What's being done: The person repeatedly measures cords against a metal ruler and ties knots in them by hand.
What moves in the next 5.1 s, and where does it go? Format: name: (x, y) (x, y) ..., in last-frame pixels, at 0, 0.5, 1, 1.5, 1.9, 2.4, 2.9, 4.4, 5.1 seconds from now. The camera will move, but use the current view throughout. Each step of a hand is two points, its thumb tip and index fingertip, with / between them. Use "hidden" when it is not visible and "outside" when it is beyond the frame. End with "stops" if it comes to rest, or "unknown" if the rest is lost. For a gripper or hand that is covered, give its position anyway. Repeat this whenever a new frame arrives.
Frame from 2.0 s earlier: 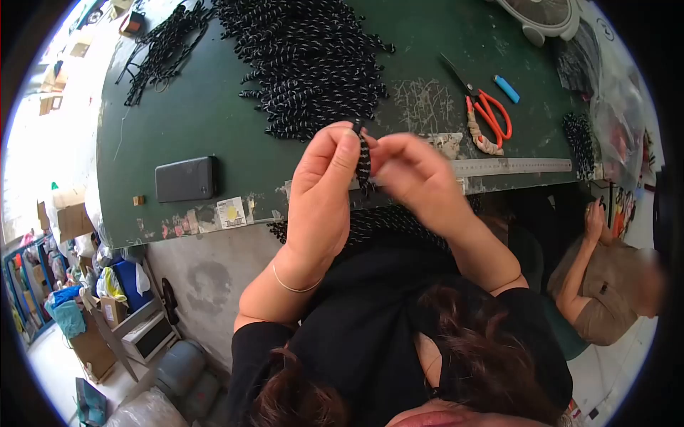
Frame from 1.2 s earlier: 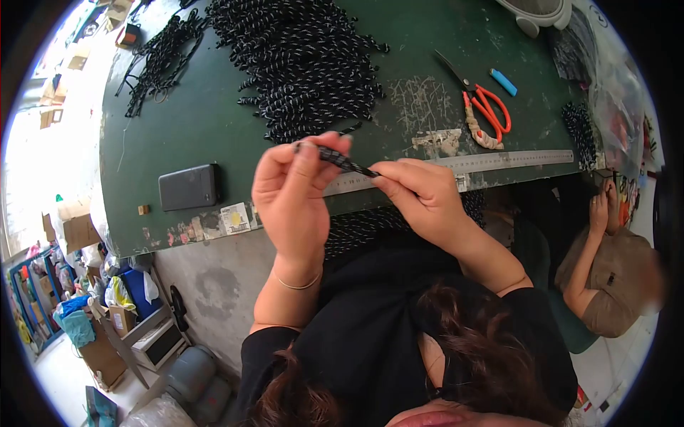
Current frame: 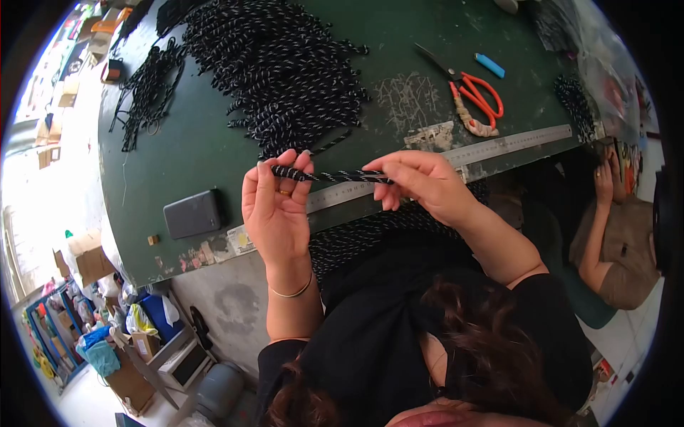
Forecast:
black cord with white flecks: hidden hidden hidden (385, 250) (419, 230) (472, 245) (325, 221) (353, 200) (370, 220)
left hand: (260, 167)/(274, 164) (262, 174)/(254, 166) (341, 251)/(340, 247) (340, 257)/(337, 253) (357, 254)/(357, 248) (343, 254)/(341, 249) (318, 245)/(309, 241) (297, 221)/(292, 217) (362, 226)/(362, 220)
right hand: (390, 174)/(370, 168) (370, 85)/(365, 60) (416, 164)/(402, 152) (434, 243)/(416, 248) (485, 201)/(476, 199) unknown

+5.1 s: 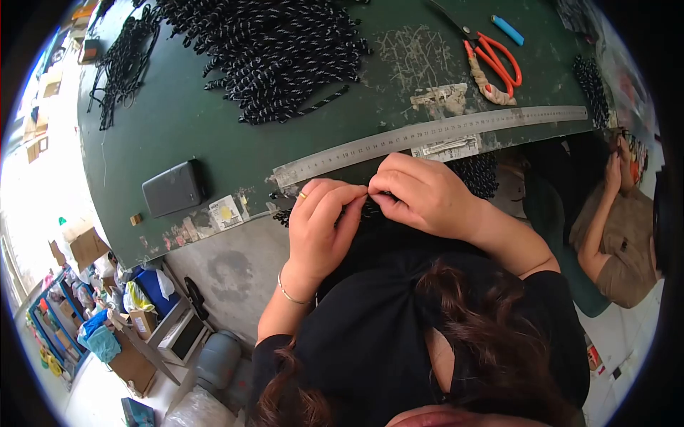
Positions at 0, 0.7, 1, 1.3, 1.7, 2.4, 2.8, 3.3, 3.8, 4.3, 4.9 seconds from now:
black cord with white flecks: (370, 192) (291, 188) (302, 182) (301, 182) (305, 187) (331, 199) (325, 193) (337, 191) (361, 210) (350, 174) (346, 169)
left hand: (360, 199)/(360, 192) (279, 194)/(273, 198) (279, 193)/(274, 197) (277, 196)/(272, 198) (279, 199)/(276, 200) (291, 197)/(276, 183) (331, 201)/(325, 195) (340, 207)/(332, 210) (356, 220)/(359, 204) (346, 195)/(361, 184) (342, 180)/(346, 166)
right hand: (380, 196)/(378, 189) (308, 191)/(308, 187) (328, 183)/(329, 178) (328, 184)/(328, 177) (334, 183)/(332, 176) (351, 204)/(347, 200) (354, 198)/(350, 195) (371, 180)/(357, 167) (365, 199)/(355, 194) (363, 179)/(353, 175) (370, 174)/(372, 166)

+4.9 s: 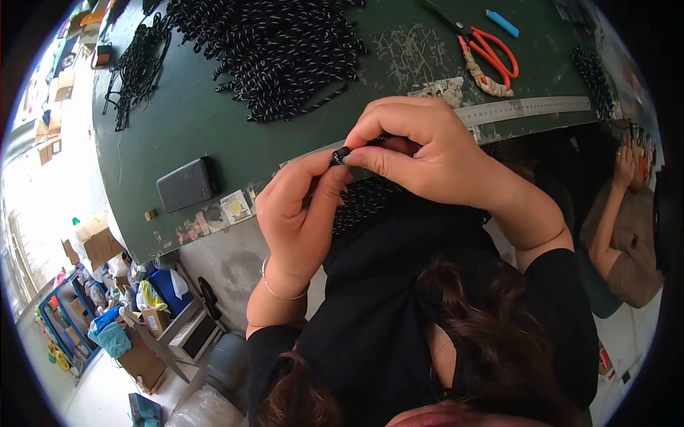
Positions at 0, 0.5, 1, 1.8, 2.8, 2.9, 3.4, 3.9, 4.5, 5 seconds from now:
black cord with white flecks: (340, 156) (357, 157) (358, 145) (332, 150) (329, 143) (335, 142) (374, 163) (356, 138) (345, 146) (378, 208)
left hand: (337, 168)/(341, 155) (353, 170)/(354, 142) (356, 158)/(351, 148) (323, 160)/(314, 155) (314, 153)/(309, 150) (327, 153)/(317, 146) (358, 171)/(364, 167) (342, 147)/(332, 144) (329, 156)/(325, 156) (349, 162)/(342, 157)
right hand: (361, 159)/(362, 152) (392, 177)/(379, 172) (391, 171)/(379, 158) (342, 190)/(344, 187) (340, 190)/(343, 189) (350, 172)/(348, 163) (329, 96)/(319, 86) (371, 166)/(370, 158) (345, 182)/(342, 167) (376, 188)/(369, 180)

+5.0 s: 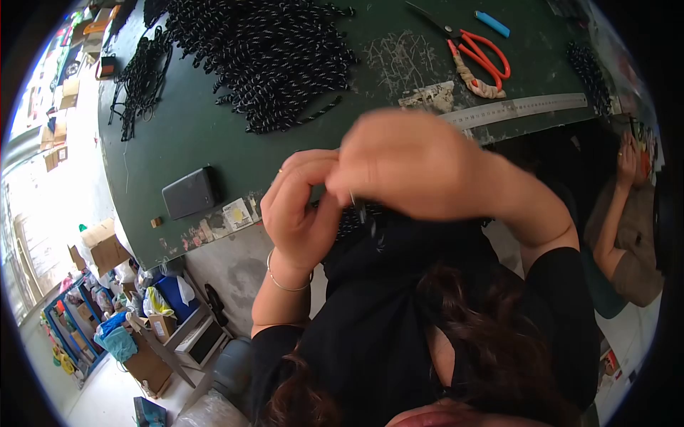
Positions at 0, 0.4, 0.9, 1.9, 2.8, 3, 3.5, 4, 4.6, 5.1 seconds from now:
black cord with white flecks: (363, 213) (326, 150) (362, 181) (351, 163) (338, 159) (337, 171) (349, 189) (333, 173) (350, 189) (321, 168)
left hand: (337, 170)/(329, 166) (311, 161)/(306, 159) (337, 175)/(332, 172) (330, 175)/(331, 173) (333, 167)/(319, 157) (330, 175)/(323, 160) (345, 193)/(338, 176) (335, 176)/(324, 163) (348, 199)/(346, 172) (257, 177)/(268, 163)
right hand: (359, 194)/(351, 187) (331, 185)/(330, 178) (338, 151)/(329, 141) (333, 151)/(344, 149) (346, 137)/(344, 130) (369, 140)/(356, 134) (366, 192)/(362, 182) (346, 164)/(347, 150) (327, 115)/(326, 100) (365, 165)/(351, 151)

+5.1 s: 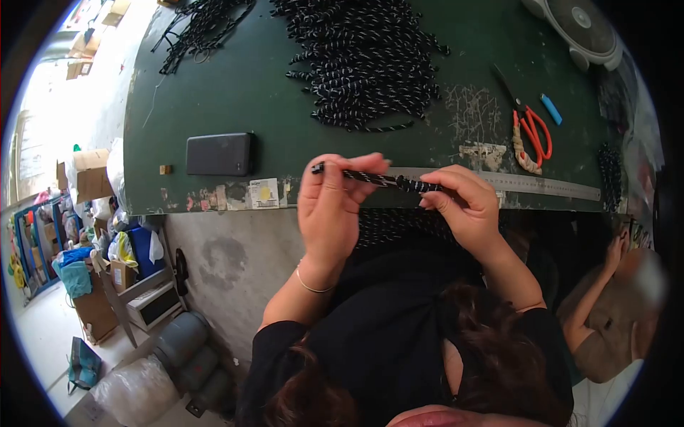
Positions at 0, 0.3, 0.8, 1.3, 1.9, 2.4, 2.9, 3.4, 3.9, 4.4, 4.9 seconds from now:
black cord with white flecks: (393, 183) (404, 226) (408, 235) (411, 231) (419, 195) (426, 186) (429, 195) (433, 207) (442, 221) (442, 229) (445, 223)
left hand: (329, 166)/(346, 157) (294, 189)/(326, 194) (420, 203)/(431, 235) (418, 194)/(439, 225) (420, 169)/(440, 179) (421, 193)/(428, 179) (419, 190)/(431, 174) (413, 202)/(418, 189) (430, 226)/(437, 214) (430, 226)/(437, 221) (429, 229)/(424, 214)
right hand: (428, 194)/(422, 177) (440, 216)/(432, 202) (454, 221)/(443, 209) (445, 209)/(443, 189) (452, 181)/(453, 153) (433, 208)/(427, 191) (434, 211)/(437, 189) (445, 222)/(444, 208) (454, 235)/(452, 224) (450, 246)/(446, 247) (462, 234)/(453, 233)

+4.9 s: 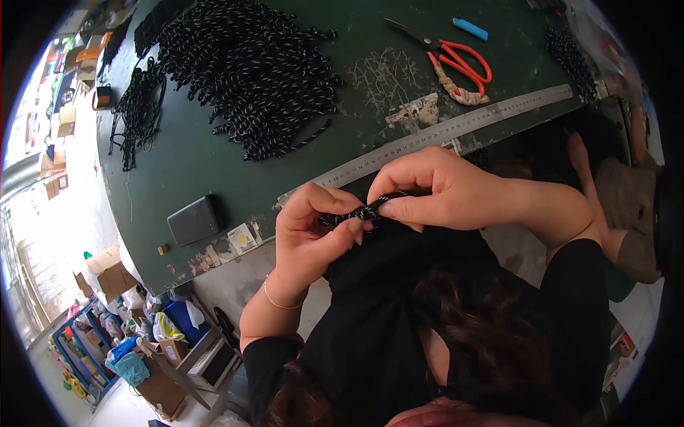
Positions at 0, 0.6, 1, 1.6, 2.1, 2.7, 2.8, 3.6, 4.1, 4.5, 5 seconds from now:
black cord with white flecks: (368, 211) (383, 210) (387, 215) (382, 217) (397, 204) (374, 201) (369, 203) (369, 215) (370, 220) (374, 217) (385, 211)
left hand: (358, 223)/(344, 213) (347, 233)/(352, 211) (355, 231)/(362, 213) (372, 220)/(372, 215) (360, 217)/(363, 213) (331, 219)/(338, 202) (332, 221)/(337, 205) (357, 222)/(352, 209) (372, 231)/(361, 216) (367, 228)/(352, 220) (346, 230)/(339, 218)
right hand: (385, 216)/(380, 218) (422, 186)/(408, 203) (432, 209)/(414, 199) (393, 223)/(395, 216) (442, 190)/(431, 184) (427, 180)/(412, 173) (416, 181)/(401, 171) (380, 222)/(377, 207) (385, 229)/(379, 214) (393, 216)/(387, 221) (414, 200)/(399, 212)

